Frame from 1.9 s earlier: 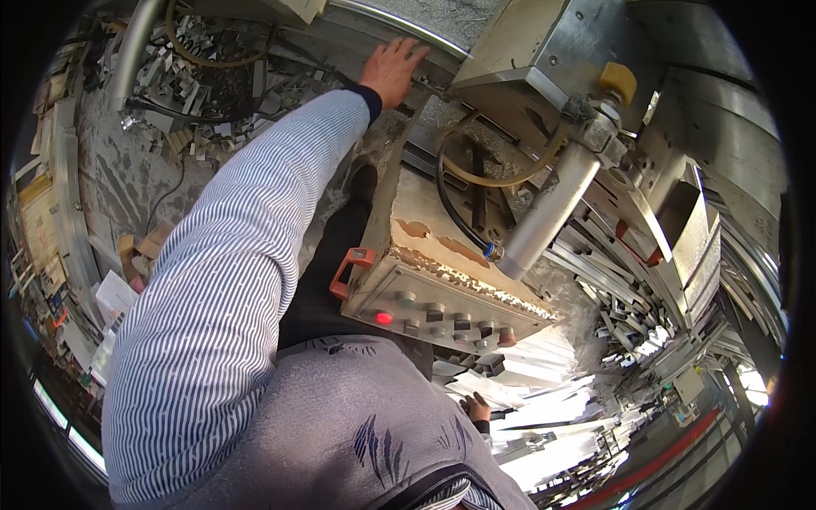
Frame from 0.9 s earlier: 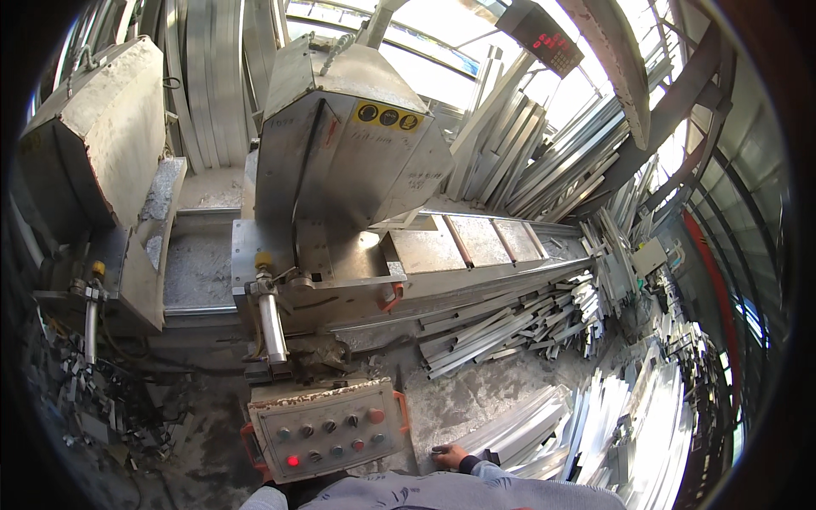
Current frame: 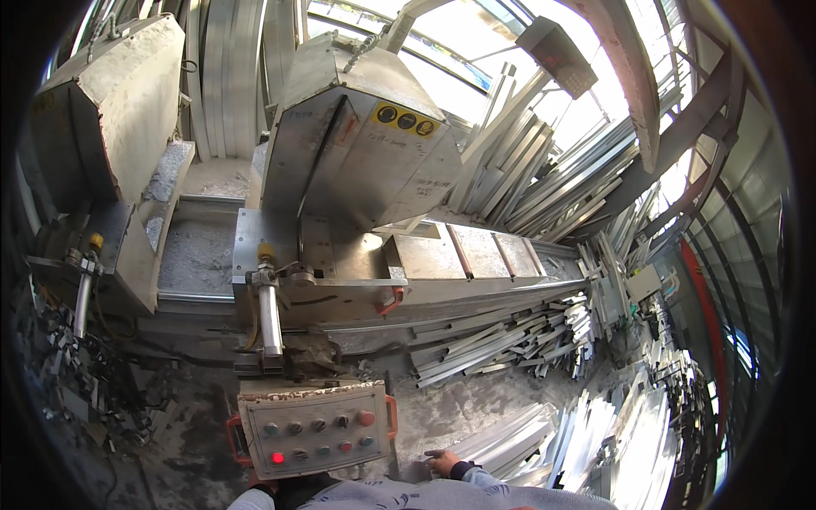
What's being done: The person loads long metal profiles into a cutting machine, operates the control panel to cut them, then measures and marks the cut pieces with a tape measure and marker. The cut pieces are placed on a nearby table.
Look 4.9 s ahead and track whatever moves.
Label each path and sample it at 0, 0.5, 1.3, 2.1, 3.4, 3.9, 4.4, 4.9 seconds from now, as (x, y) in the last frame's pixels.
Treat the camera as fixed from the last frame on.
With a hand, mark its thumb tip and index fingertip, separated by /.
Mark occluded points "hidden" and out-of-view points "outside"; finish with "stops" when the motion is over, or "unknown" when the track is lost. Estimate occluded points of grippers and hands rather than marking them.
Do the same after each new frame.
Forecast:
left hand: (275, 465)/(271, 463) (267, 469)/(259, 466) (247, 476)/(246, 471) (258, 484)/(253, 481) outside unknown
right hand: (427, 464)/(423, 455) (418, 460)/(419, 454) (429, 485)/(428, 479) (416, 452)/(414, 445) (377, 459)/(371, 451) (268, 435)/(259, 428) (166, 406)/(167, 403) (98, 427)/(102, 424)

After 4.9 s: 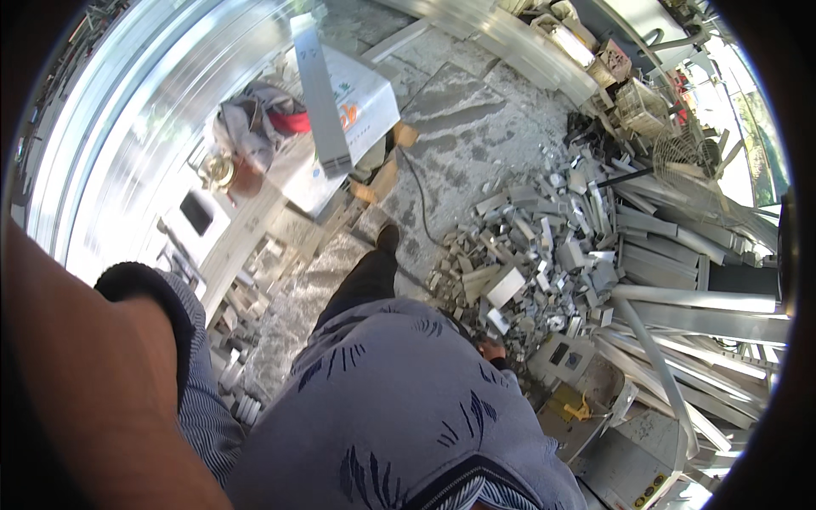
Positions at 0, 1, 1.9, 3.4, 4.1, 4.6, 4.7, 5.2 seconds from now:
long aluminium profile: hidden hidden hidden (166, 73) (185, 23) (235, 13) stops
long aluminium profile: hidden hidden hidden hidden hidden hidden outside (214, 20)
right hand: (479, 331)/(478, 334) (533, 194)/(528, 193) (506, 108)/(504, 109) outside outside outside outside outside

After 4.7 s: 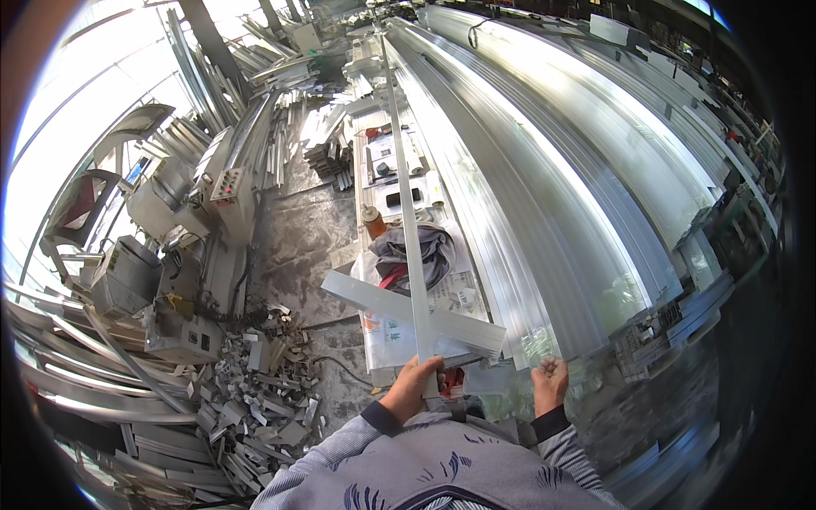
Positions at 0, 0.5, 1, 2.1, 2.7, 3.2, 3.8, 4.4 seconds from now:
long aluminium profile: (409, 229) (402, 224) (426, 231) (431, 240) (370, 245) (280, 253) (240, 260) (250, 224)
long aluminium profile: (491, 217) (502, 229) (495, 237) (449, 239) (385, 242) (292, 252) (246, 260) (240, 217)
left hand: (442, 359)/(443, 361) (428, 358)/(427, 365) (460, 356)/(464, 358) (456, 347)/(481, 349) (387, 366)/(400, 363) (279, 369)/(291, 352) (225, 369)/(241, 360) (198, 372)/(214, 380)
right hand: (532, 371)/(540, 363) (555, 359)/(556, 362) (539, 374)/(541, 378) (489, 420)/(468, 386) (382, 292)/(381, 279) (288, 304)/(302, 291) (237, 299)/(251, 290) (237, 248)/(250, 249)

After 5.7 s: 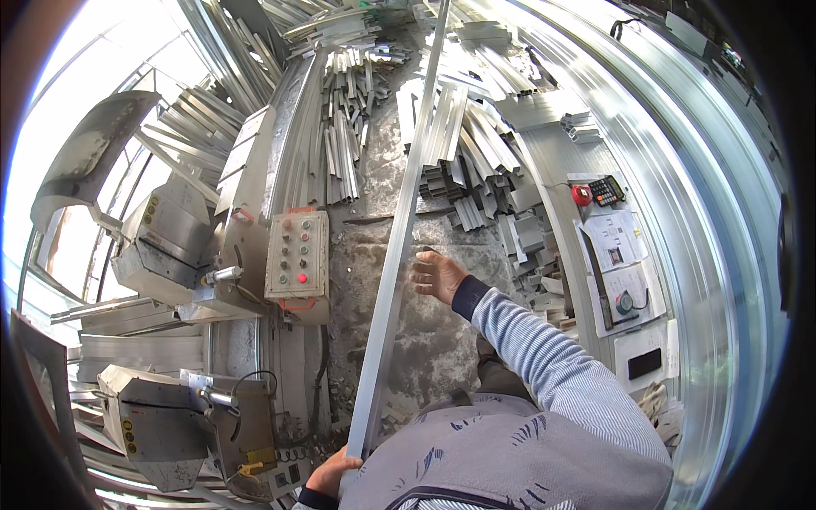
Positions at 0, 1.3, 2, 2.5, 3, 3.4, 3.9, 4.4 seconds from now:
long aluminium profile: (398, 236) (401, 120) (414, 91) (404, 90) (397, 122) (378, 122) (320, 111) (296, 113)
long aluminium profile: (407, 238) (408, 123) (423, 92) (415, 91) (408, 122) (389, 121) (330, 110) (305, 111)
left hand: (358, 460)/(368, 450) (370, 284)/(375, 287) (378, 340)/(366, 334) (379, 352)/(356, 343) (399, 400)/(363, 384) (419, 385)/(372, 377) (350, 360)/(323, 357) (324, 336)/(300, 339)
right hand: (421, 255)/(415, 259) (405, 116)/(404, 127) (427, 76)/(413, 87) (424, 83)/(408, 96) (412, 84)/(396, 97) (389, 76)/(372, 92) (333, 86)/(317, 101) (310, 93)/(295, 106)

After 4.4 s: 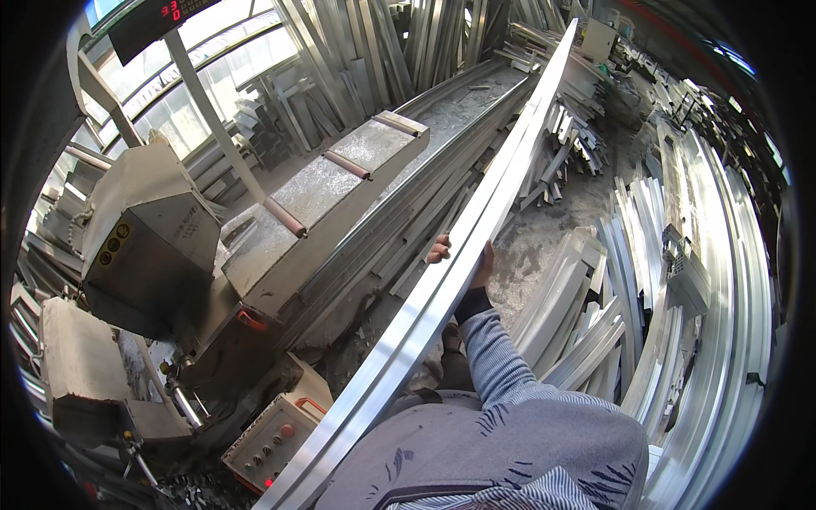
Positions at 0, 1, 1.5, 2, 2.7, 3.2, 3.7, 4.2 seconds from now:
long aluminium profile: (440, 265) (460, 158) (428, 164) (419, 169) (265, 275) (246, 232) (239, 234) (239, 234)
long aluminium profile: (455, 275) (470, 168) (436, 174) (427, 179) (275, 281) (254, 238) (248, 244) (248, 244)
left hand: outside (328, 368)/(312, 364) (285, 325)/(274, 334) (304, 337)/(282, 330) (273, 285)/(252, 263) (293, 195)/(282, 184) (322, 229)/(317, 230) (388, 296)/(382, 294)
right hand: (492, 241)/(451, 234) (496, 131)/(468, 133) (447, 151)/(443, 151) (444, 149)/(438, 153) (406, 132)/(402, 138) (414, 123)/(412, 127) (490, 264)/(490, 261) (487, 266)/(486, 262)

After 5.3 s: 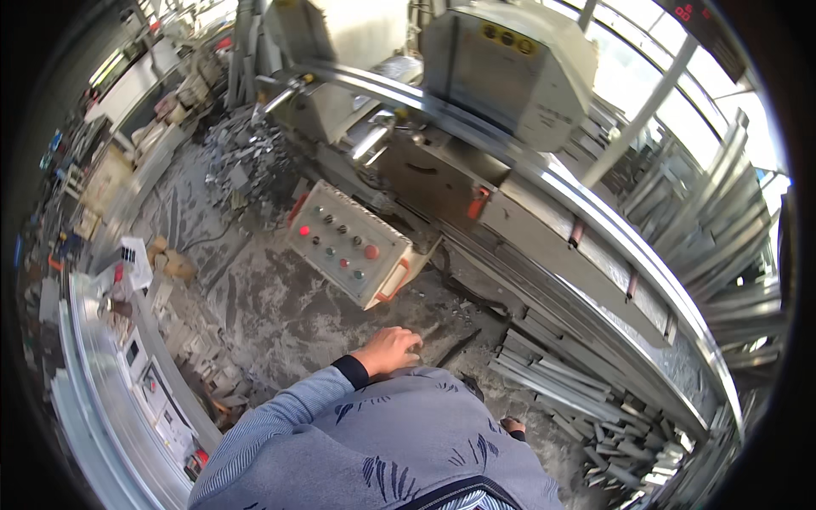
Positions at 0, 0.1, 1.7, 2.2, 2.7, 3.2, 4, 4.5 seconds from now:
long aluminium profile: (561, 176) (561, 176) (561, 176) (561, 176) (407, 87) (413, 99) (412, 118) (410, 126)
long aluminium profile: (553, 187) (553, 187) (553, 187) (553, 187) (403, 98) (409, 106) (407, 125) (404, 133)
left hand: (414, 357)/(413, 346) (395, 352)/(393, 342) (236, 242)/(234, 234) (207, 213)/(205, 207) (212, 194)/(211, 193) (233, 172)/(231, 168) (243, 125)/(244, 122) (298, 80)/(297, 74)
right hand: (506, 417)/(505, 414) (502, 406)/(504, 401) (328, 164)/(330, 154) (382, 106)/(385, 82) (402, 103)/(409, 83) (402, 100)/(405, 86) (386, 99)/(386, 87) (383, 100)/(384, 87)

